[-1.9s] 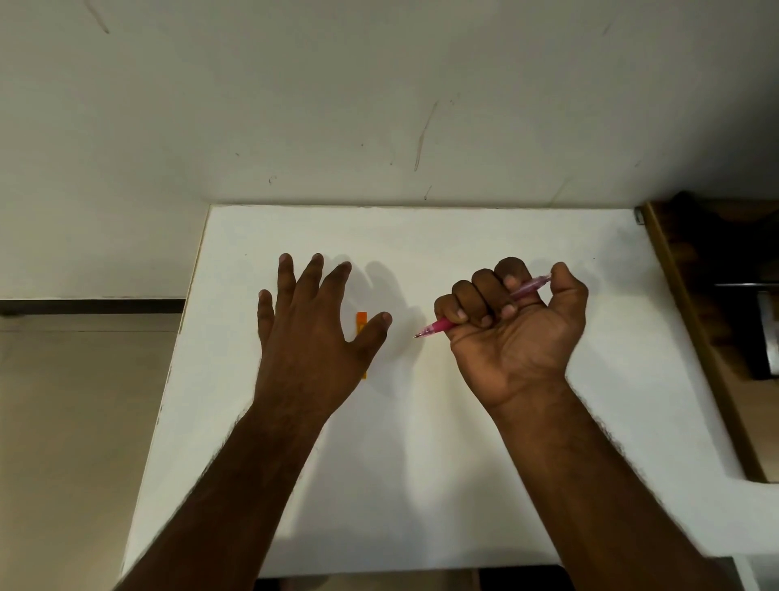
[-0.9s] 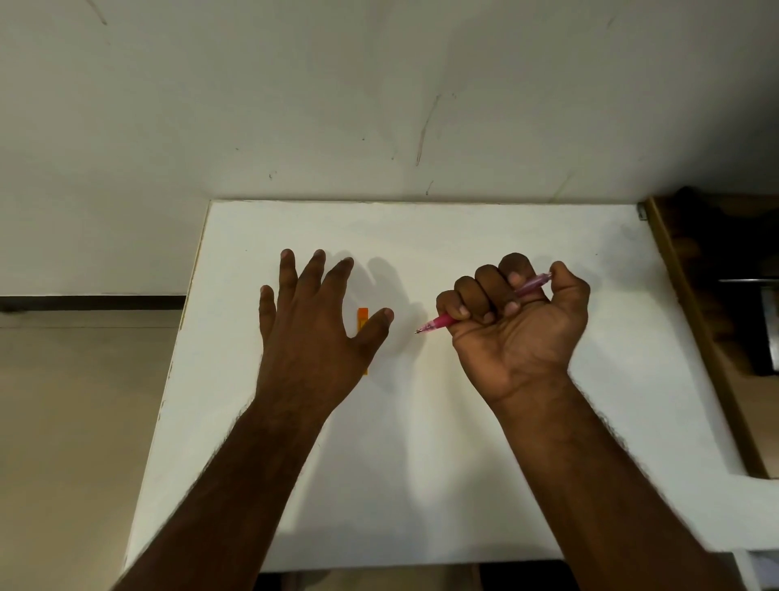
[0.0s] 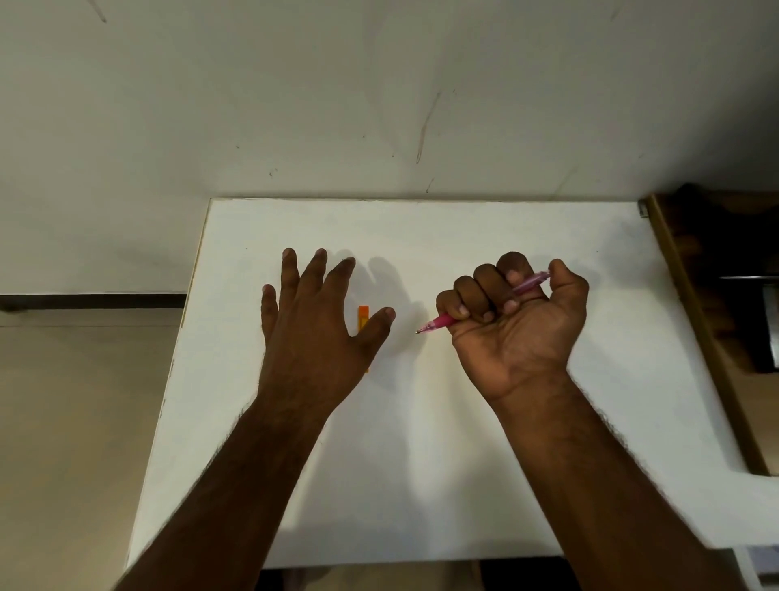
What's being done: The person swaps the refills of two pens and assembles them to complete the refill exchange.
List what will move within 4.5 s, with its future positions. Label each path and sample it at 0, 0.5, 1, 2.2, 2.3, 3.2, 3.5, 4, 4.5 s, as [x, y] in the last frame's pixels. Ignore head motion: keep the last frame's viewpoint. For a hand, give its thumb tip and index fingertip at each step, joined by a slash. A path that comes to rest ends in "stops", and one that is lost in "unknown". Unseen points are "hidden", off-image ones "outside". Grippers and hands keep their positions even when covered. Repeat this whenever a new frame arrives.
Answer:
left hand: [389, 304]/[345, 255] [386, 302]/[340, 246] [388, 300]/[340, 243] [395, 302]/[338, 238] [395, 301]/[338, 237] [390, 301]/[339, 241] stops

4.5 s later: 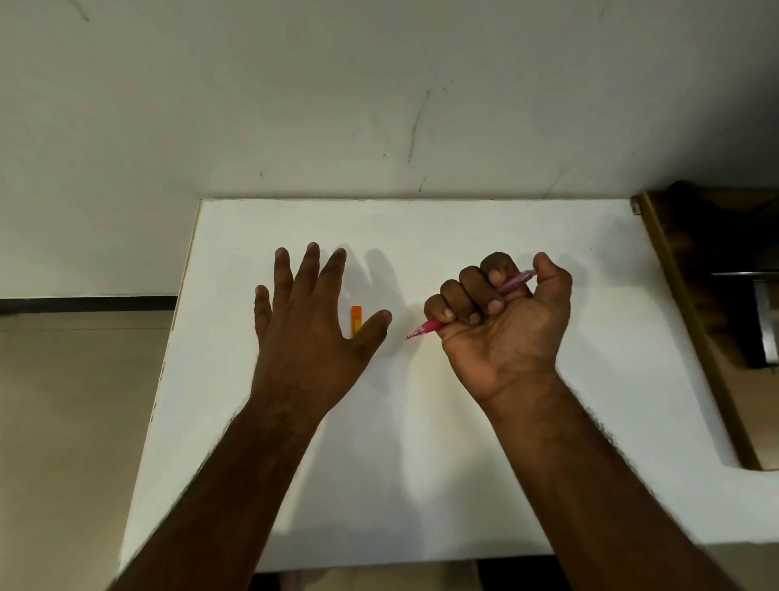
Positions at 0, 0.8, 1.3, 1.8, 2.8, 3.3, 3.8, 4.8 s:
pink mechanical pencil: [472, 305] [469, 303] [470, 304] [469, 304] [467, 303] [466, 298] [457, 296] [468, 285]
right hand: [525, 257]/[496, 287] [522, 256]/[491, 286] [522, 257]/[495, 286] [519, 256]/[492, 286] [520, 256]/[489, 281] [507, 249]/[468, 282] [481, 252]/[441, 292] [512, 233]/[477, 271]

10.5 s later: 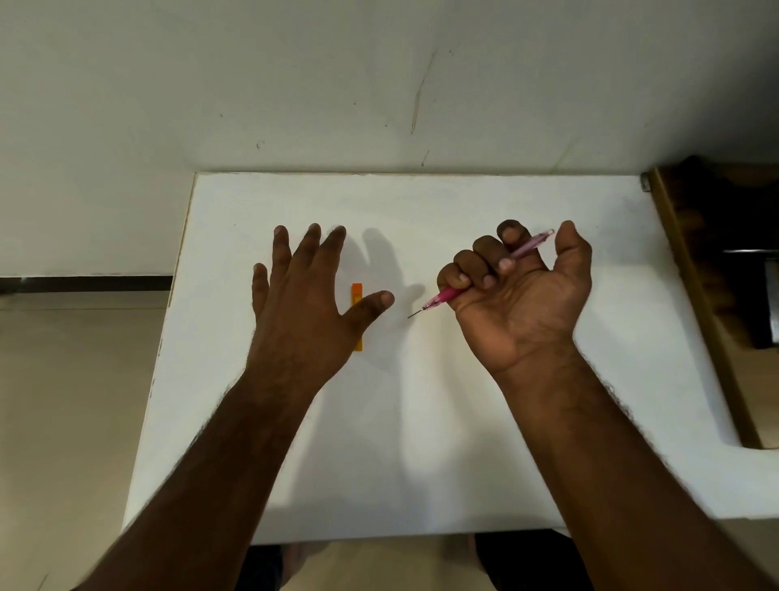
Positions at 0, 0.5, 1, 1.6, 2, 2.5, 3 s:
pink mechanical pencil: [486, 271] [488, 275] [486, 274] [448, 268] [423, 302] [417, 314] [416, 316]
left hand: [388, 288]/[333, 224] [409, 307]/[342, 219] [414, 304]/[347, 220] [358, 306]/[357, 270] [363, 306]/[361, 275] [363, 305]/[363, 274] [367, 300]/[361, 269]
right hand: [545, 224]/[511, 247] [543, 234]/[518, 254] [542, 230]/[515, 250] [450, 239]/[443, 225] [406, 274]/[426, 271] [398, 287]/[423, 302] [395, 283]/[420, 287]

